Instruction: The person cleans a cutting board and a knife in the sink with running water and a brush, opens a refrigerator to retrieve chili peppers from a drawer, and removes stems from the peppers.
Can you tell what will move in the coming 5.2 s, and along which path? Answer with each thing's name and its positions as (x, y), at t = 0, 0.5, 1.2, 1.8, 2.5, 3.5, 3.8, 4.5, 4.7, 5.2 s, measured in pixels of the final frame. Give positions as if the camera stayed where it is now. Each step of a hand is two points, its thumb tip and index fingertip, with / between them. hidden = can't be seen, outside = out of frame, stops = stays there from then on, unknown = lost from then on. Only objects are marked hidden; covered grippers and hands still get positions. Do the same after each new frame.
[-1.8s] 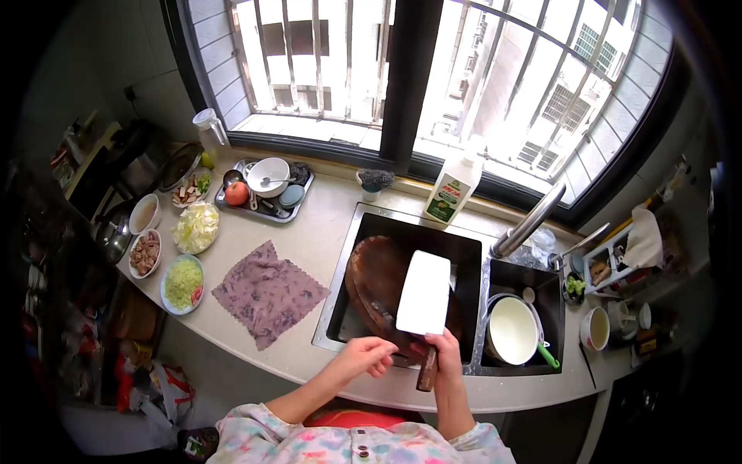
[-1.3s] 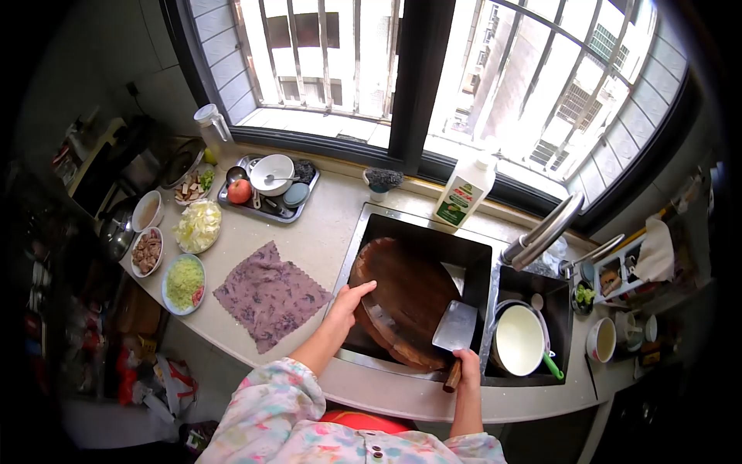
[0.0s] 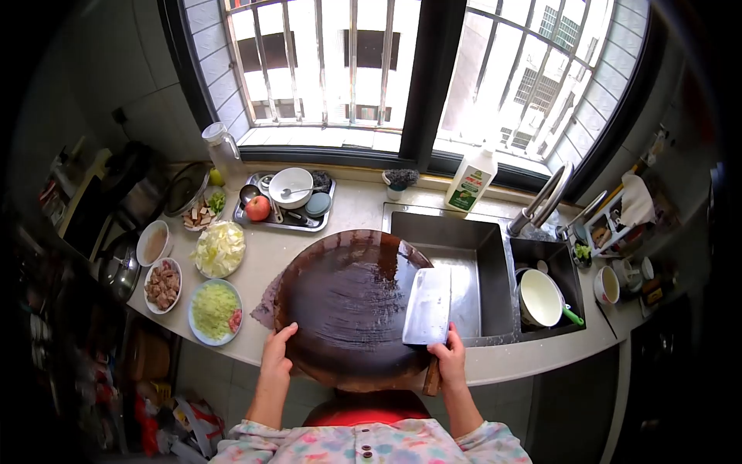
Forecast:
round wooden cutting board: (356, 309) (334, 302) (339, 297) (339, 297) (335, 302) (366, 306) (366, 306) hidden hidden hidden
cleaver with wooden handle: (428, 316) (372, 328) (314, 296) (319, 290) (306, 286) (367, 296) (431, 362) hidden hidden hidden
left hand: (294, 325)/(295, 318) (271, 298)/(269, 297) (350, 366)/(342, 332) (331, 361)/(323, 342) (332, 356)/(321, 341) (353, 345)/(348, 328) (474, 406)/(465, 389) outside unknown
right hand: (431, 346)/(434, 336) (378, 360)/(388, 352) (421, 285)/(443, 273) (394, 246)/(408, 229) (408, 270)/(418, 260) (394, 360)/(405, 340) (468, 449)/(479, 439) unknown

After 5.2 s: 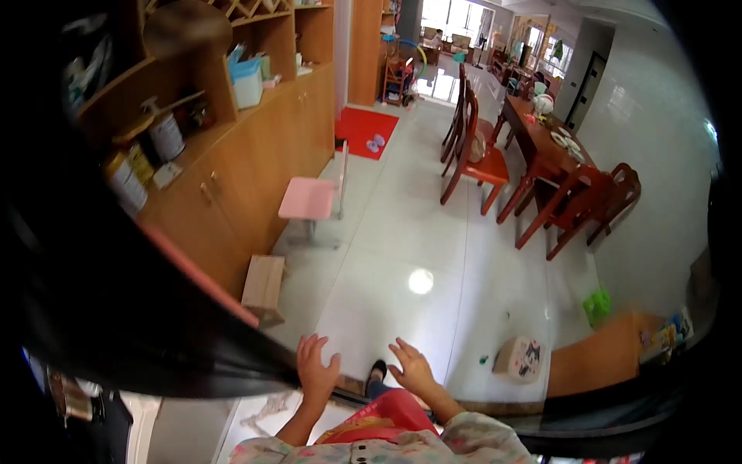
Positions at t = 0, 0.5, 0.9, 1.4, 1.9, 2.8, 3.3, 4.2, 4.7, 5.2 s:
left hand: (335, 356)/(325, 341) (304, 219)/(296, 210) (361, 131)/(358, 123) (371, 98)/(367, 96) (388, 71)/(384, 68) (403, 59)/(398, 55) (430, 49)/(427, 44) unknown
right hand: (389, 367)/(392, 346) (398, 214)/(397, 200) (425, 150)/(427, 142) (423, 99)/(422, 95) (423, 78)/(423, 75) (436, 59)/(438, 56) (444, 52)/(447, 49) (440, 44)/(440, 41) (435, 41)/(434, 37) (425, 35)/(423, 34)

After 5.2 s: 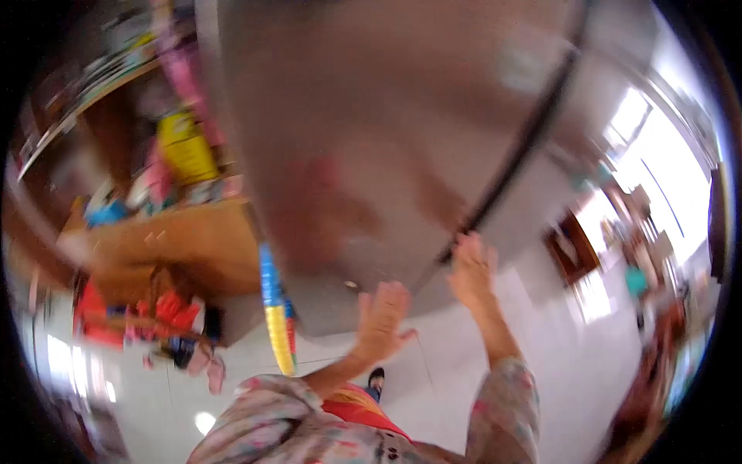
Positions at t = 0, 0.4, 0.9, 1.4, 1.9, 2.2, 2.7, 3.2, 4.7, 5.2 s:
steel refrigerator door: (556, 186) (549, 167) (550, 178) (621, 240) (604, 242) (596, 238) (562, 269) stops
clear plastic crisper drawer: hidden hidden hidden (430, 263) (430, 263) (430, 263) (430, 263) (431, 263) (444, 296) (444, 296)
head of green lettuce: hidden hidden hidden (457, 235) (457, 235) (457, 235) (457, 235) (457, 235) (461, 279) (466, 281)
left hand: (414, 333)/(405, 291) (449, 300)/(433, 269) (459, 325)/(440, 305) (511, 339)/(499, 321) (519, 342)/(510, 321) (490, 311)/(478, 292) (456, 281)/(442, 270) (431, 274)/(431, 271) (466, 277)/(452, 265) (468, 272)/(451, 273)
right hand: (452, 272)/(458, 245) (453, 246)/(451, 241) (462, 262)/(458, 259) (568, 358)/(567, 354) (610, 323)/(607, 316) (605, 322)/(603, 319) (481, 279)/(479, 280) (464, 263)/(463, 261) (473, 272)/(474, 272) (478, 286)/(475, 286)

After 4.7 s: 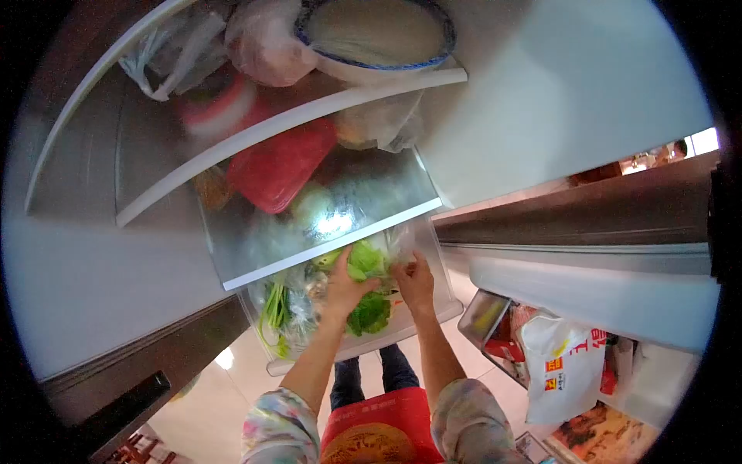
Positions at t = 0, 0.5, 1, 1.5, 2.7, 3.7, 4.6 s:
head of green lettuce: (368, 284) (378, 289) (379, 293) (378, 286) (307, 293) (305, 270) (305, 270)
left hand: (377, 282)/(351, 248) (379, 277)/(349, 266) (384, 281)/(355, 272) (375, 270)/(355, 265) (279, 297)/(288, 287) (391, 268)/(392, 257) (388, 247)/(371, 251)
right hand: (400, 263)/(406, 254) (408, 296)/(403, 293) (410, 294)/(403, 281) (417, 295)/(411, 294) (405, 286)/(417, 253) (392, 326)/(396, 322) (389, 246)/(384, 243)

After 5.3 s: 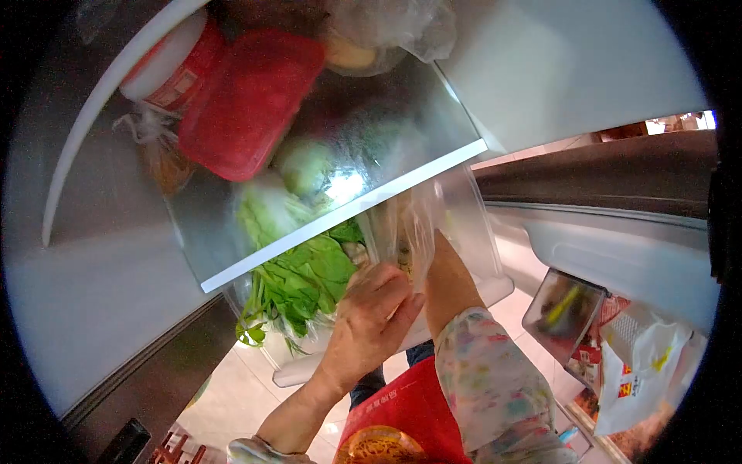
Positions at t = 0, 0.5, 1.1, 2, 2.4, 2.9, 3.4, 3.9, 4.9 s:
clear plastic bag: (401, 226) (431, 205) (439, 213) (437, 209) (442, 209) (424, 217) (407, 221) (407, 221) (401, 213)
bunch of green and red chili peppers: hidden (424, 191) (441, 246) (437, 232) (429, 242) (422, 267) (412, 288) (383, 304) (375, 352)
left hand: (416, 299)/(403, 299) (414, 226)/(408, 222) (395, 253)/(401, 247) (405, 226)/(403, 212) (432, 249)/(417, 216) (429, 292)/(413, 247) (429, 283)/(422, 259) (377, 275)/(396, 267) (388, 374)/(382, 330)
right hand: (396, 176)/(404, 163) (410, 187)/(413, 168) (450, 243)/(438, 221) (446, 223)/(439, 203) (429, 225)/(428, 198) (419, 262)/(415, 235) (407, 287)/(419, 248) (405, 286)/(399, 242) (407, 212)/(409, 193)

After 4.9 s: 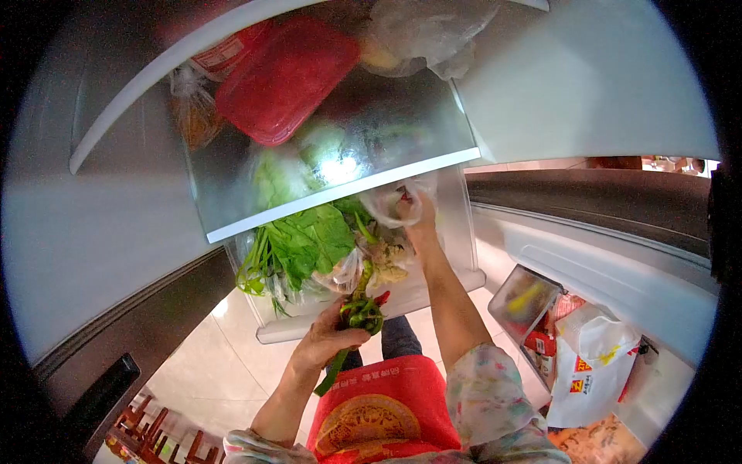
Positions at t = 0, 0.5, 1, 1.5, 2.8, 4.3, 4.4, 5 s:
clear plastic bag: (397, 200) (400, 198) (398, 201) (398, 201) (437, 185) (446, 176) stops
bunch of green and red chili peppers: (359, 313) (342, 309) (347, 305) (349, 311) (341, 308) (319, 315) stops
left hand: (368, 334)/(367, 296) (349, 331)/(354, 305) (351, 315)/(354, 288) (350, 323)/(365, 303) (341, 322)/(353, 298) (307, 341)/(336, 301) stops
right hand: (401, 200)/(406, 184) (385, 213)/(387, 203) (369, 284)/(363, 256) (376, 305)/(364, 287) (430, 193)/(424, 187) (404, 190)/(407, 175) (394, 185)/(397, 170) (415, 172)/(417, 159)

